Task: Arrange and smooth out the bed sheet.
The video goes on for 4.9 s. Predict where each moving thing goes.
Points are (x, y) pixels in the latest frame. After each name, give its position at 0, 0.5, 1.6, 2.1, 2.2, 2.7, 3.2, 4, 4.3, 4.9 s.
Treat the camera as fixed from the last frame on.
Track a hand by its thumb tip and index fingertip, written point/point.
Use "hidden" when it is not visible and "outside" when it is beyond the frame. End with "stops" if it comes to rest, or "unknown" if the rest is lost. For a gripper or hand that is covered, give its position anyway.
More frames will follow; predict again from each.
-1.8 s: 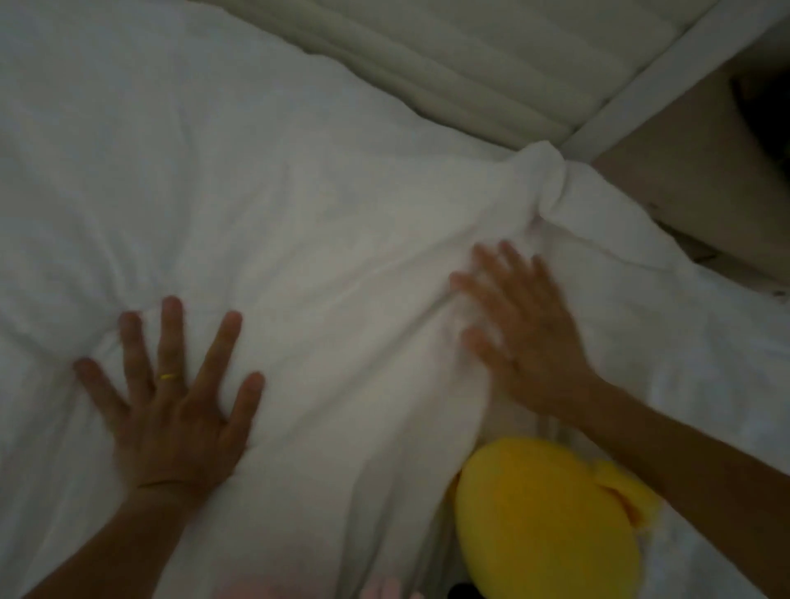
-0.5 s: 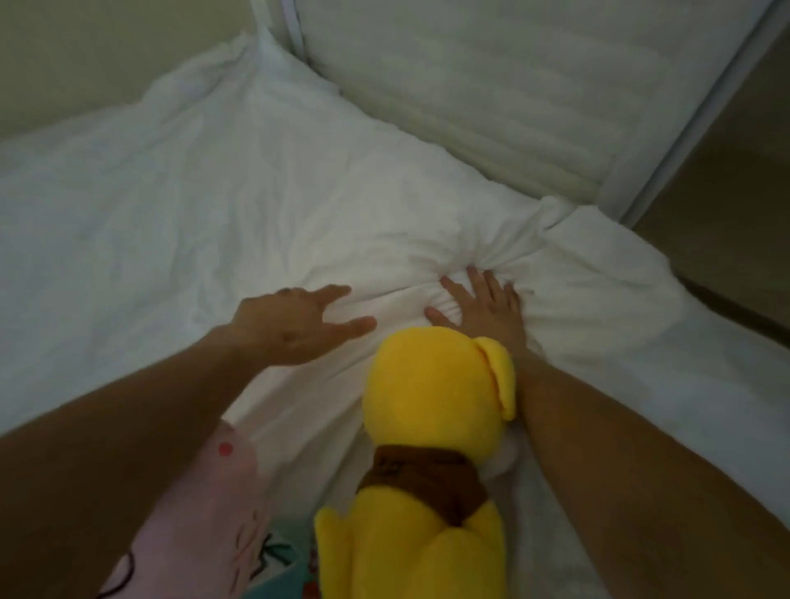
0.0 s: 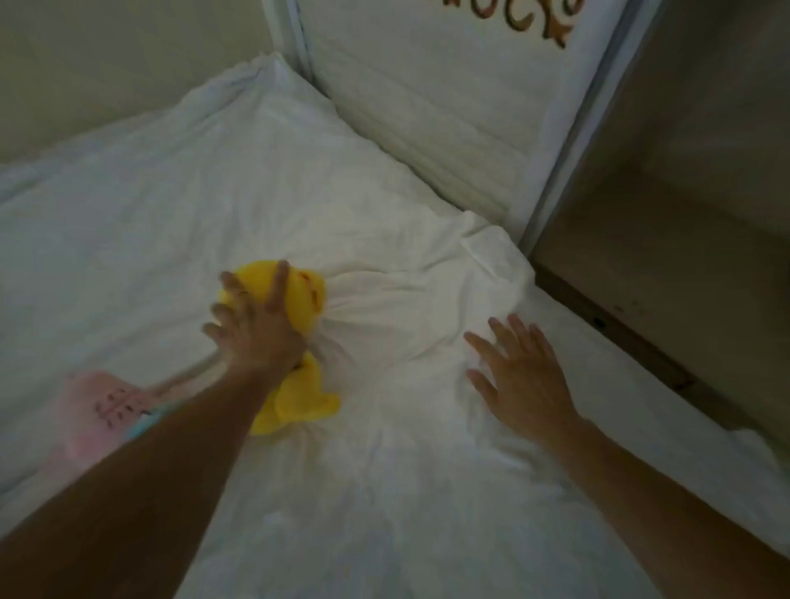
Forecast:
white bed sheet: (333, 346) (402, 424) (345, 497) (396, 549) (391, 539) (373, 568) outside outside outside outside
left hand: (308, 341)/(285, 272) (599, 522)/(504, 438) (459, 555)/(431, 505) outside outside outside outside outside outside outside
right hand: (473, 370)/(473, 338) (587, 456)/(602, 391) (508, 483)/(508, 429) outside/(629, 577) outside outside outside outside outside outside

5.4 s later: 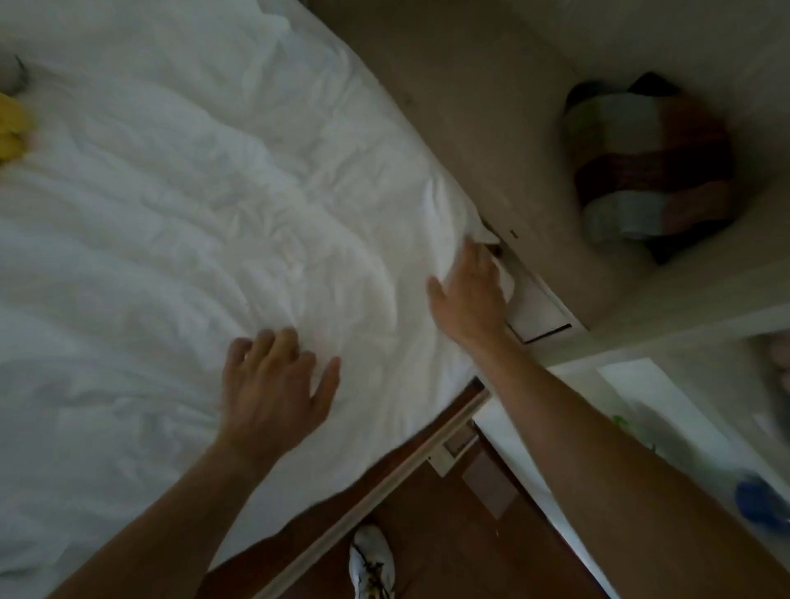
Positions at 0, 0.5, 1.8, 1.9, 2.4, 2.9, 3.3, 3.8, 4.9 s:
white bed sheet: (222, 259) (154, 279) outside outside outside outside outside outside hidden
left hand: (329, 355)/(308, 354) (264, 437)/(236, 364) outside outside outside outside unknown
right hand: (434, 275)/(471, 243) (374, 350)/(373, 282) outside outside outside outside outside unknown

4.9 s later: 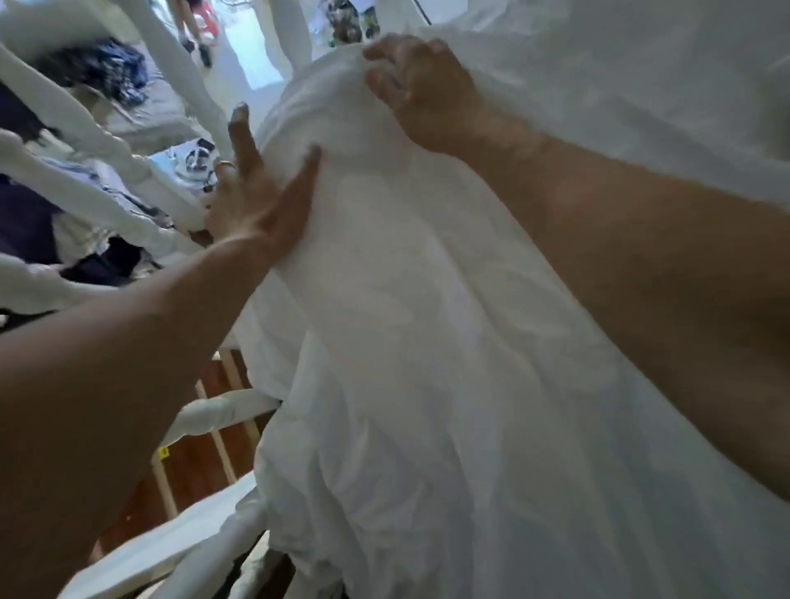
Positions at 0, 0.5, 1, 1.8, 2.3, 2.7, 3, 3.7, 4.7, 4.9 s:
white bed sheet: (481, 358) (468, 321) (458, 292) (596, 361) (630, 465) (674, 542) outside outside outside outside

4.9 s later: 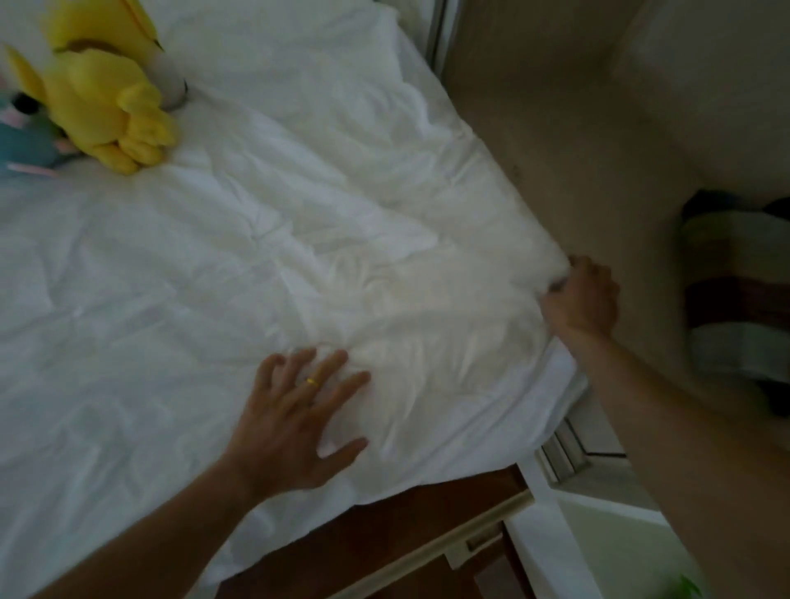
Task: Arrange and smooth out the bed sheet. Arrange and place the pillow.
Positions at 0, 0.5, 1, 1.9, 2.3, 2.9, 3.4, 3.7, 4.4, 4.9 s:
white bed sheet: (247, 259) (214, 252) (65, 263) outside outside outside stops
left hand: (358, 430)/(360, 369) (281, 274)/(289, 250) outside outside outside outside outside outside outside outside
right hand: (547, 283)/(567, 267) (371, 211)/(398, 201) (118, 249)/(177, 236) outside outside outside outside outside outside outside

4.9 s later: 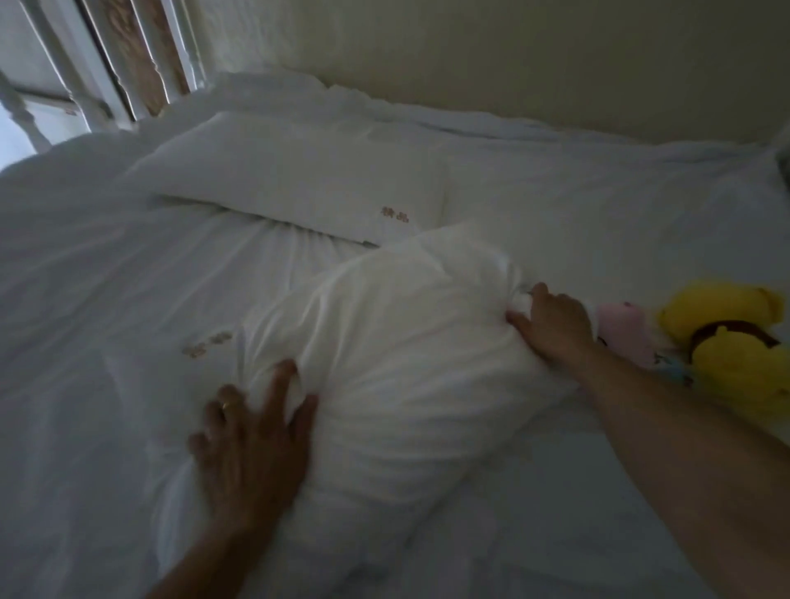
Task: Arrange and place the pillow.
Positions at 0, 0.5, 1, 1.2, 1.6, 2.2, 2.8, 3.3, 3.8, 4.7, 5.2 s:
white pillow: (364, 395) (402, 455) (355, 472) (369, 449) (581, 237) (632, 278) (672, 251) (754, 222) (785, 227) (734, 243) hidden
left hand: (308, 400)/(282, 370) (344, 411)/(334, 360) (174, 446)/(105, 414) (234, 400)/(165, 356) (533, 102)/(508, 82) (657, 217)/(644, 201) (680, 119)/(656, 115) outside/(777, 194) outside (788, 257)/(774, 248) (483, 210)/(463, 178)
right hand: (506, 311)/(535, 297) (497, 388)/(508, 342) (596, 401)/(621, 356) (557, 335)/(585, 298) outside (752, 227)/(745, 224) outside outside outside outside (545, 198)/(539, 190)

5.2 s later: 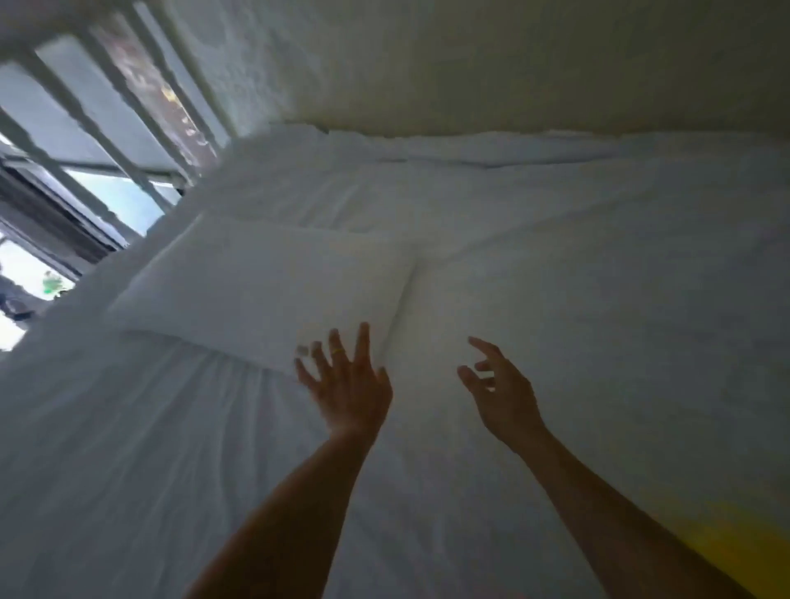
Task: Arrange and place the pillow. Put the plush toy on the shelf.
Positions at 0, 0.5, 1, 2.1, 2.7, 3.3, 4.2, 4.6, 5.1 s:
white pillow: (272, 290) (261, 296) (264, 400) (335, 597) hidden hidden outside outside hidden
yellow plush dog: (741, 556) (741, 556) (741, 556) (741, 556) (741, 556) (741, 556) (741, 556) (741, 556) outside
left hand: (388, 373)/(364, 329) (339, 386)/(328, 356) (208, 462)/(195, 473) (209, 508)/(184, 459) outside outside outside outside outside
right hand: (461, 369)/(467, 343) (342, 371)/(354, 335) (231, 557)/(242, 570) (348, 491)/(387, 427) unknown

